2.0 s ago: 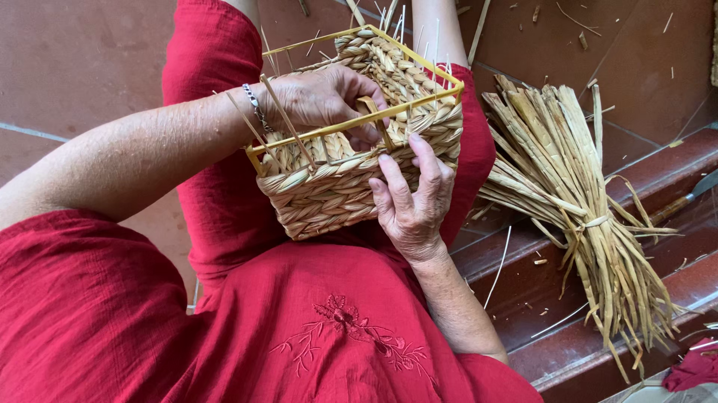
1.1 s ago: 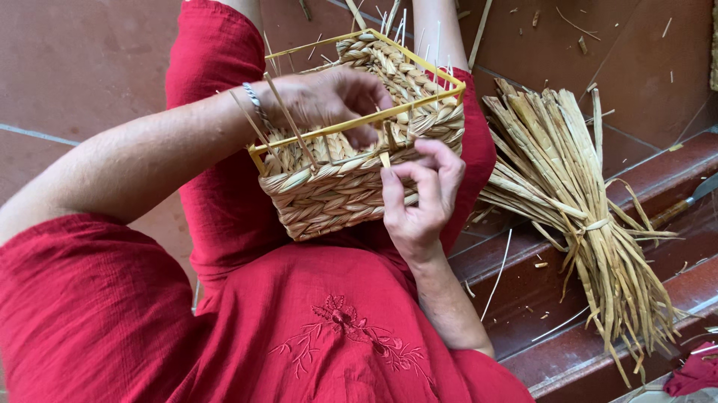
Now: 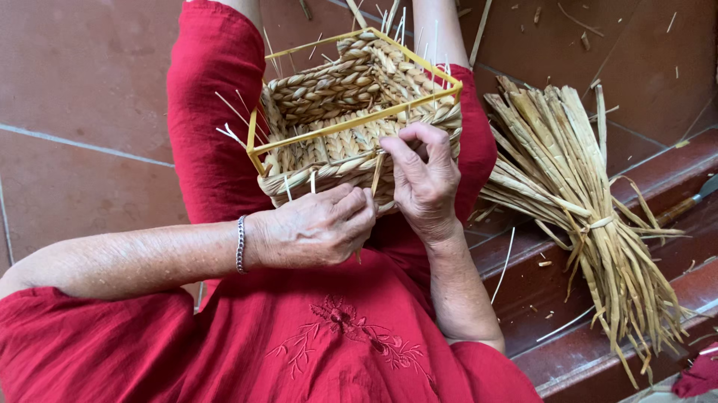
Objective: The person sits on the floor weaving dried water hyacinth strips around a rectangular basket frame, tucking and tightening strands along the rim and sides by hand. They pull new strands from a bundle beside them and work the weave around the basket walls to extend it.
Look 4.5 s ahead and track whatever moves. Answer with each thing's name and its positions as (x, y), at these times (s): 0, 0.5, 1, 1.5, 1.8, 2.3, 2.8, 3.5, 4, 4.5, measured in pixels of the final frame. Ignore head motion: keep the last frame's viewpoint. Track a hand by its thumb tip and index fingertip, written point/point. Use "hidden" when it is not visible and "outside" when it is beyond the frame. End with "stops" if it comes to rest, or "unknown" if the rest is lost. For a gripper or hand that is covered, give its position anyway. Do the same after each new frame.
dried water hyacinth strip: (374, 188) (372, 181) (373, 93) (383, 106) (387, 104) (377, 80) (382, 111) (381, 125) (379, 128) (385, 138)
left hand: (348, 237)/(362, 210) (342, 235)/(360, 210) (373, 65)/(357, 66) (367, 140)/(389, 127) (378, 100)/(381, 115) (371, 96)/(376, 43) (375, 89)/(378, 79) (379, 142)/(385, 131) (375, 146)/(391, 135) (378, 147)/(390, 149)
right hand: (392, 147)/(384, 136) (384, 145)/(389, 136) (395, 150)/(390, 134) (363, 160)/(384, 130) (381, 177)/(408, 148) (366, 185)/(383, 156) (366, 183)/(385, 156) stops

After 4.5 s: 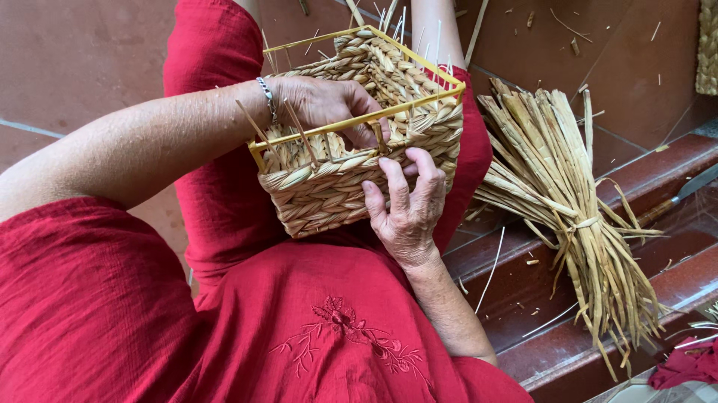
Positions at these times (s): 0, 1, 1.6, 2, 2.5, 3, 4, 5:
dried water hyacinth strip: (380, 137) (379, 187) (373, 177) (371, 182) (355, 144) (359, 111) (364, 91) (375, 135)
left hand: (374, 146)/(385, 148) (299, 96)/(303, 86) (354, 218)/(374, 190) (352, 216)/(369, 200) (331, 138)/(328, 135) (307, 21)/(313, 15) (366, 108)/(373, 89) (368, 142)/(370, 132)
right hand: (366, 178)/(384, 157) (385, 214)/(391, 218) (400, 155)/(400, 142) (391, 157)/(380, 141) (387, 151)/(385, 130) (363, 175)/(375, 133) (361, 183)/(367, 157) (360, 184)/(367, 160)

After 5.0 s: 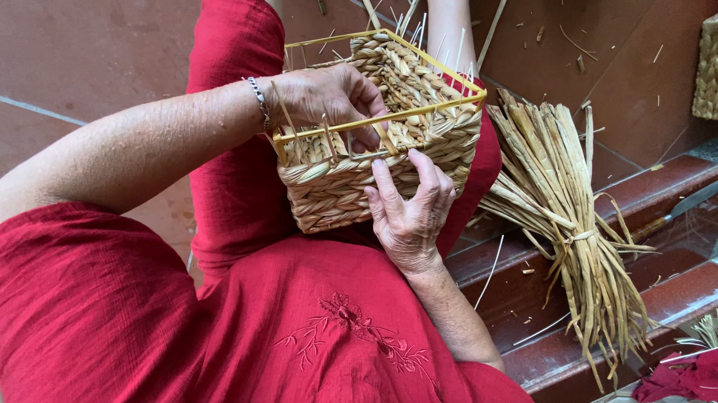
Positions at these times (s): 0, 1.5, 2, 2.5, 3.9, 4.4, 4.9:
dried water hyacinth strip: (385, 137) (382, 181) (373, 166) (369, 166) hidden (373, 139) (381, 142)
left hand: (377, 143)/(379, 134) (299, 78)/(305, 68) (356, 212)/(371, 189) (346, 196)/(356, 180) (354, 146)/(371, 133) (363, 142)/(376, 133) (371, 137)/(374, 134)
right hand: (368, 184)/(377, 161) (385, 207)/(395, 207) (397, 192)/(399, 184) (393, 163)/(387, 144) (368, 192)/(378, 164) (360, 186)/(373, 163) (367, 185)/(373, 165)

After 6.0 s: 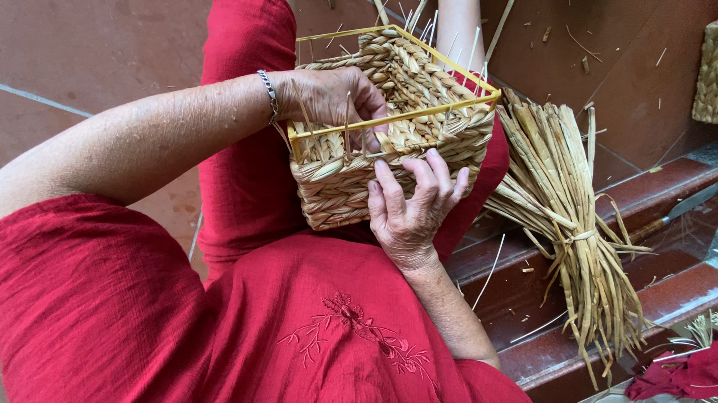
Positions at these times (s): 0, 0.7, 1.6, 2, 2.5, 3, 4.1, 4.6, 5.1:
dried water hyacinth strip: (384, 141) (382, 144) (374, 157) (369, 143) hidden hidden hidden (361, 164) (370, 174)
left hand: (374, 150)/(379, 143) (378, 150)/(382, 145) (347, 191)/(369, 160) (358, 130)/(356, 118) (359, 138)/(374, 130) (355, 159)/(371, 149) (360, 156)/(366, 154) (360, 160)/(369, 156) (356, 151)/(374, 152)
right hand: (374, 180)/(379, 163) (381, 161)/(386, 165) (398, 168)/(408, 159) (382, 164)/(379, 143) (358, 169)/(380, 142) (355, 188)/(363, 164) (358, 176)/(371, 169) (362, 165)/(370, 168) (374, 182)/(379, 187)

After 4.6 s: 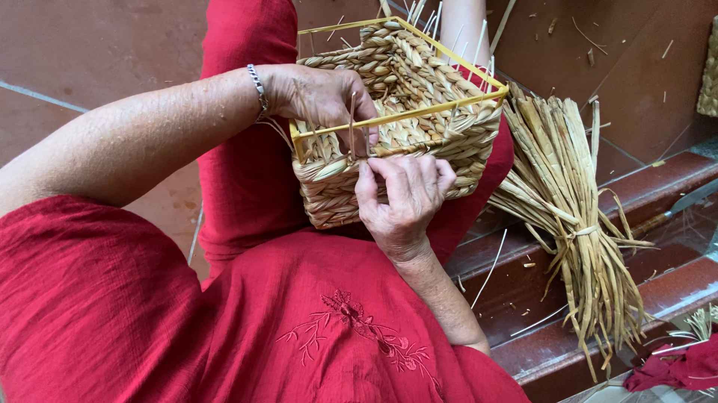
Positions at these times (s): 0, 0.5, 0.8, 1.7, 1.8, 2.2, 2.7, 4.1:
dried water hyacinth strip: (365, 160) (374, 170) (377, 149) (371, 142) (371, 144) (372, 141) (369, 154) hidden
left hand: (363, 156)/(372, 152) (359, 146)/(378, 148) (369, 141)/(383, 142) (369, 148)/(375, 149) (372, 149)/(378, 145) (374, 144)/(375, 143) (392, 82)/(371, 144) (370, 153)/(377, 146)
right hand: (366, 161)/(375, 164) (378, 179)/(383, 183) (385, 137)/(396, 145) (370, 175)/(370, 161) (372, 176)/(368, 161) (376, 177)/(369, 161) (375, 177)/(369, 166) (397, 190)/(411, 173)

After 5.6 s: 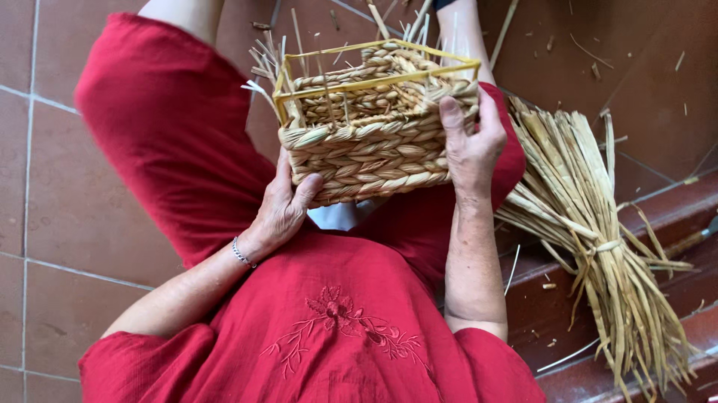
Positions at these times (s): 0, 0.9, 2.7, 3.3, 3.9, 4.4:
woven basket with yellow frame: (378, 123) (367, 111) hidden (348, 76) (381, 95) (383, 91)
dark metal scissors: hidden hidden (414, 226) (399, 209) (359, 164) (345, 152)
left hand: (315, 179)/(296, 136) (291, 158)/(281, 120) unknown
right hand: (446, 104)/(460, 86) (435, 155)/(462, 124) (409, 236)/(423, 231) (426, 233)/(433, 235) (405, 165)/(338, 156) (382, 133)/(320, 148)

